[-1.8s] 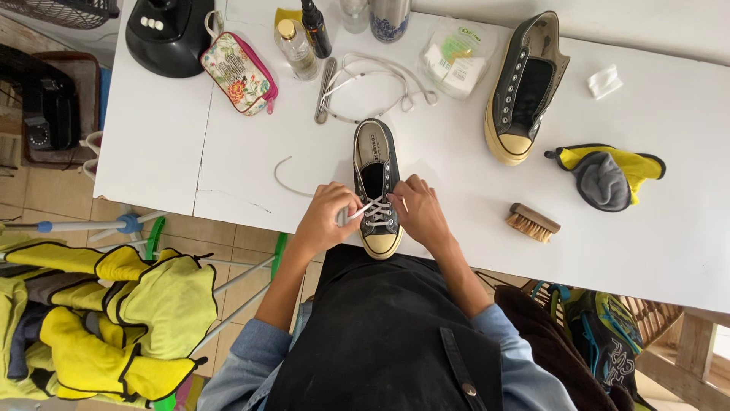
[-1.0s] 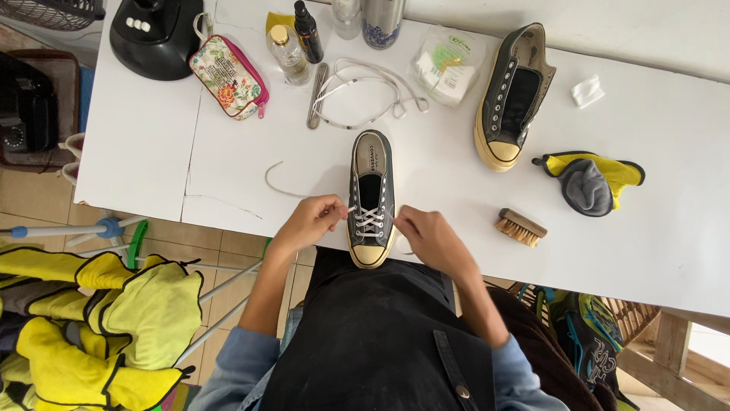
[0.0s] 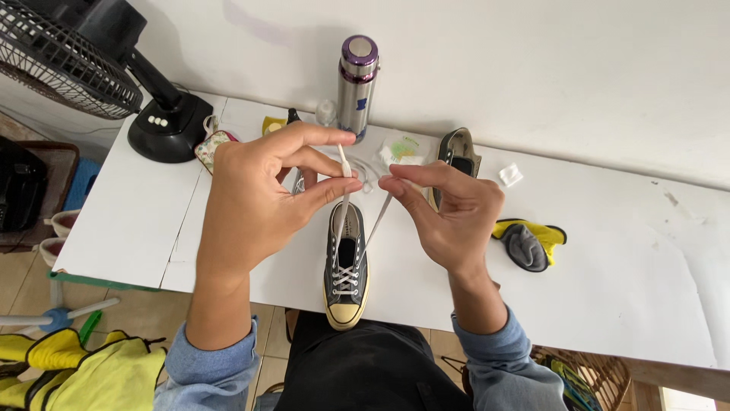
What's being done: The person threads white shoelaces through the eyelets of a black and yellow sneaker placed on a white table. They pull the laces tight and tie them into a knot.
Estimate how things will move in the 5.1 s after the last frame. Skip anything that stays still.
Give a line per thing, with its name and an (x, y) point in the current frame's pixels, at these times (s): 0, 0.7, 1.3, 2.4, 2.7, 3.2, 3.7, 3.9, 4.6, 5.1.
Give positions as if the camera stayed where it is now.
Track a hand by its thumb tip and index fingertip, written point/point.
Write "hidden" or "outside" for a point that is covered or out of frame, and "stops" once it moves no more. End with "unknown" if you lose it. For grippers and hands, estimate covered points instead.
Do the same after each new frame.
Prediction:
white shoelace: (346, 268) (350, 267) (354, 269) (340, 283) (337, 276) (342, 277) stops
left hand: (364, 182)/(349, 141) (367, 166)/(354, 162) (366, 183)/(354, 182) (330, 264)/(329, 261) (251, 269)/(249, 271) (329, 262)/(330, 255) (301, 273)/(305, 276) (296, 276)/(300, 280) (328, 263)/(328, 262) (326, 260)/(328, 268)
right hand: (387, 181)/(396, 174) (404, 164)/(406, 167) (409, 170)/(405, 170) (338, 268)/(340, 264) (351, 285)/(355, 276) (360, 281)/(360, 279) (361, 271)/(359, 267) (353, 275)/(354, 268) (359, 265)/(360, 266) (362, 270)/(358, 264)

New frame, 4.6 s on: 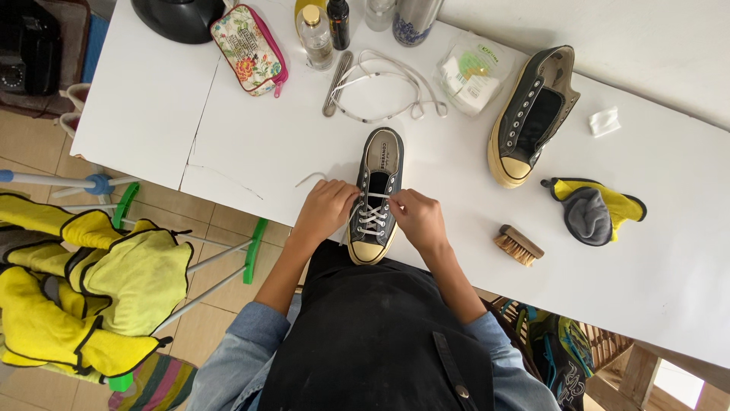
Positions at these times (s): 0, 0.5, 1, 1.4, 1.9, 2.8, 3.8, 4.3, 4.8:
left hand: (358, 194)/(358, 192) (356, 190)/(357, 198) (352, 190)/(353, 199) (354, 208)/(346, 197) (354, 214)/(354, 206) (381, 222)/(372, 227) (383, 193)/(378, 193) (380, 193)/(378, 197) (386, 205)/(377, 204)
right hand: (392, 201)/(392, 203) (394, 207)/(390, 200) (386, 186)/(387, 192) (388, 192)/(390, 189) (388, 190)/(389, 184) (434, 194)/(432, 193) (396, 199)/(391, 194) (396, 205)/(396, 199) (404, 208)/(403, 204)

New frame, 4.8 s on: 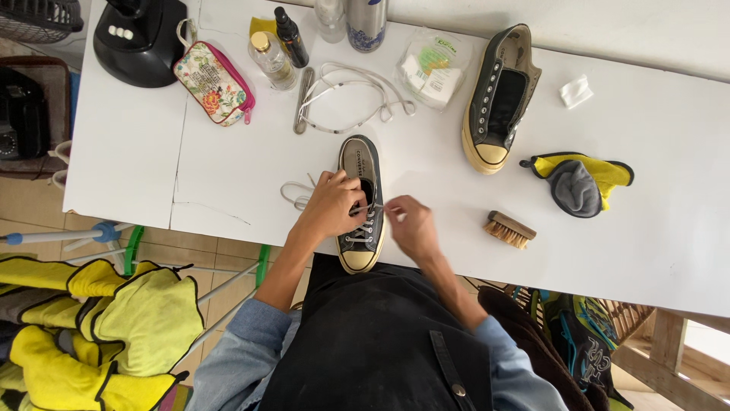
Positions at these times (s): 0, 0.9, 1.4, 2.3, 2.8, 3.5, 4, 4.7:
white shoelace: (365, 221) (358, 218) (351, 221) (347, 251) (344, 259) (349, 242) (352, 221) (349, 213)
left hand: (366, 211)/(358, 212) (336, 200)/(335, 199) (306, 219)/(308, 235) (345, 163)/(325, 155) (325, 148)/(306, 151) (298, 238)/(280, 235) (329, 198)/(330, 191) (224, 204)/(225, 200)
right hand: (386, 211)/(384, 208) (407, 219)/(417, 214) (413, 227)/(411, 237) (377, 159)/(385, 155) (384, 155)/(384, 155) (399, 167)/(391, 159) (358, 198)/(359, 200) (354, 217)/(361, 209)

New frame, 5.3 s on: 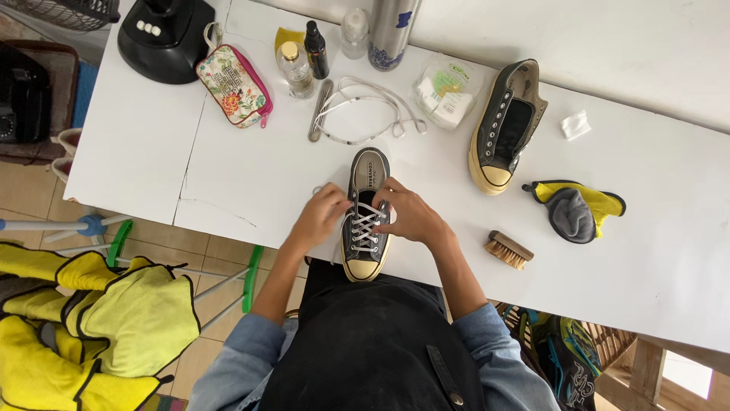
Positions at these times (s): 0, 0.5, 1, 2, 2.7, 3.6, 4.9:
white shoelace: (364, 224) (352, 225) (374, 233) (366, 226) (368, 230) (365, 223) (376, 243)
left hand: (349, 201)/(350, 208) (345, 228)/(340, 233) (381, 247)/(380, 240) (370, 205)/(368, 205) (376, 206)/(373, 209) (344, 206)/(347, 213) (384, 166)/(382, 159)
right hand: (373, 232)/(376, 209) (351, 232)/(346, 214) (388, 234)/(383, 235) (391, 193)/(380, 187) (383, 210)/(384, 209) (381, 207)/(383, 212) (414, 161)/(422, 153)

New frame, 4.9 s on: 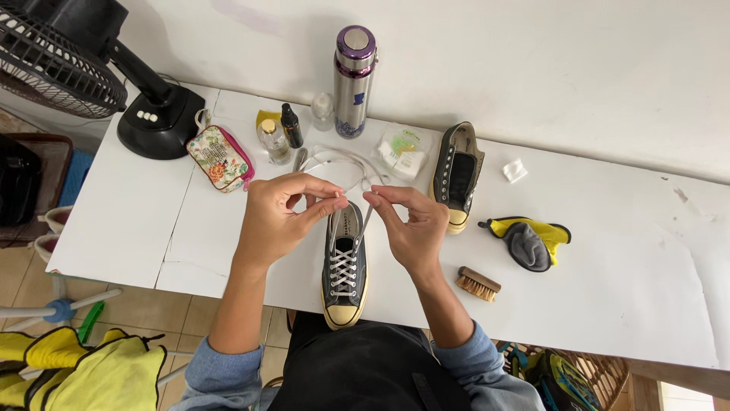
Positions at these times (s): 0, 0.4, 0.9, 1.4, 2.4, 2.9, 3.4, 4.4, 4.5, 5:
left hand: (343, 199)/(341, 193) (341, 190)/(336, 186) (340, 199)/(334, 197) (321, 247)/(321, 240) (320, 241)/(320, 241) (260, 274)/(253, 268) (327, 241)/(327, 252) (326, 241)/(322, 246) (320, 245)/(320, 247) (358, 251)/(356, 244)
right hand: (369, 196)/(375, 189) (369, 194)/(373, 191) (362, 202)/(368, 198) (346, 246)/(347, 248) (334, 259)/(339, 256) (347, 264)/(339, 243) (346, 244)/(340, 237) (374, 246)/(371, 245) (363, 246)/(361, 245) (359, 248)/(350, 243)

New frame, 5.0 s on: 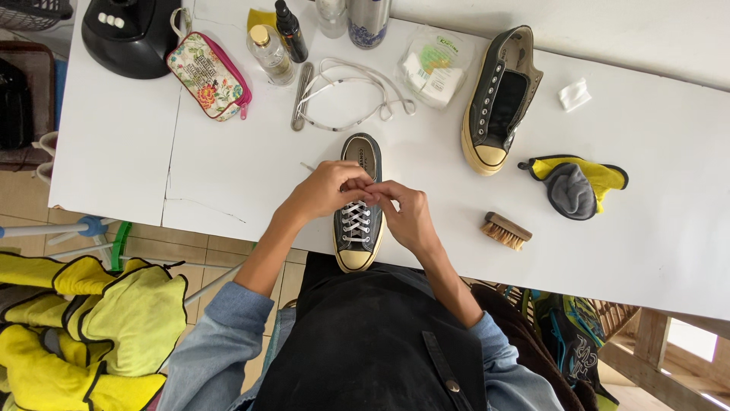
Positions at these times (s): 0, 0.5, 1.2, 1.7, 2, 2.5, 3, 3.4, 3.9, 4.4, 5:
white shoelace: (356, 217) (358, 213) (361, 209) (360, 208) (357, 211) (357, 226) (355, 231) (357, 231) (359, 234) (357, 225) (357, 231)
left hand: (373, 200)/(371, 191) (358, 184)/(355, 187) (361, 197)/(359, 197) (315, 179)/(313, 197) (292, 197)/(298, 199) (351, 158)/(349, 141) (350, 158)/(351, 157) (353, 165)/(355, 164) (352, 165)/(353, 168) (366, 182)/(358, 175) (369, 193)/(368, 195)
right hand: (375, 196)/(364, 190) (387, 172)/(370, 182) (437, 200)/(437, 203) (400, 191)/(400, 197) (411, 202)/(404, 195) (377, 160)/(382, 158) (382, 152)/(380, 147) (389, 153)/(382, 150) (391, 156)/(384, 153) (370, 173)/(349, 193) (373, 175)/(388, 147)

